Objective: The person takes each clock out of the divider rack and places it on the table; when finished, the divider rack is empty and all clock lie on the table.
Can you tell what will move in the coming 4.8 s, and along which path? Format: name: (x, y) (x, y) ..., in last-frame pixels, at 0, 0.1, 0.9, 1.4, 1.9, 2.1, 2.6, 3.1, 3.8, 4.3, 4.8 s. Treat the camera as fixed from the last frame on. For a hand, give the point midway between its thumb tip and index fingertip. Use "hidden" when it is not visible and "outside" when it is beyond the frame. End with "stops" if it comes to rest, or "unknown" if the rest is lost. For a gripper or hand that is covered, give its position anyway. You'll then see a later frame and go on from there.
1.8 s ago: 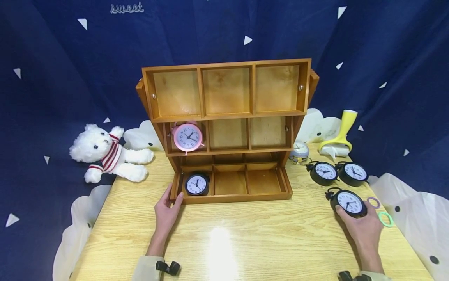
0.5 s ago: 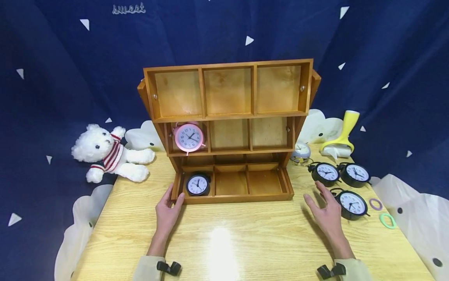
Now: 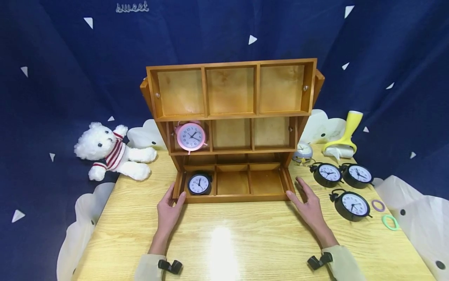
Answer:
pink alarm clock: (191, 137) (191, 137) (191, 137) (191, 137) (191, 137) (191, 136) (192, 136) (193, 137) (188, 144) (171, 163) (150, 178)
left hand: (182, 187) (182, 188) (178, 185) (179, 159) (185, 142) (190, 140) (195, 139) (195, 137) (190, 145) (171, 163) (151, 179)

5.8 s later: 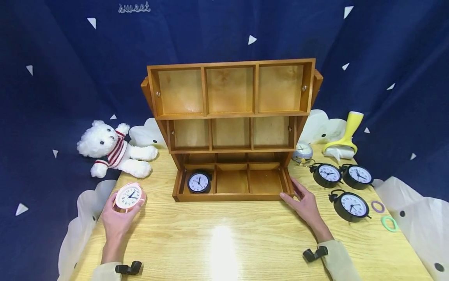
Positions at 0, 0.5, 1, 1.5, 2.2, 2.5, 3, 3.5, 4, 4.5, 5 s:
small black alarm clock: (199, 182) (199, 182) (199, 182) (199, 182) (199, 182) (199, 182) (199, 182) (200, 181) (201, 181) (200, 178) (189, 176)
left hand: (133, 197) (126, 199) (126, 191) (148, 182) (175, 179) (182, 179) (196, 178) (203, 182) (204, 185) (203, 180) (193, 176)

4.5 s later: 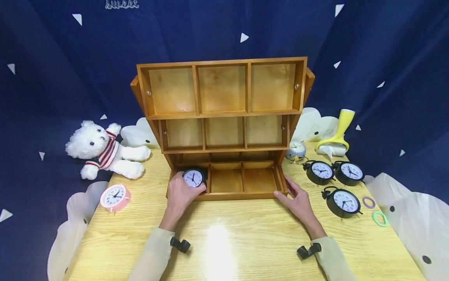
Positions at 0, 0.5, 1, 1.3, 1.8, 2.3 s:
small black alarm clock: (194, 178) (183, 176) (162, 181) (146, 184) (147, 190) (150, 191)
left hand: (197, 180) (187, 176) (165, 181) (150, 184) (151, 190) (154, 192)

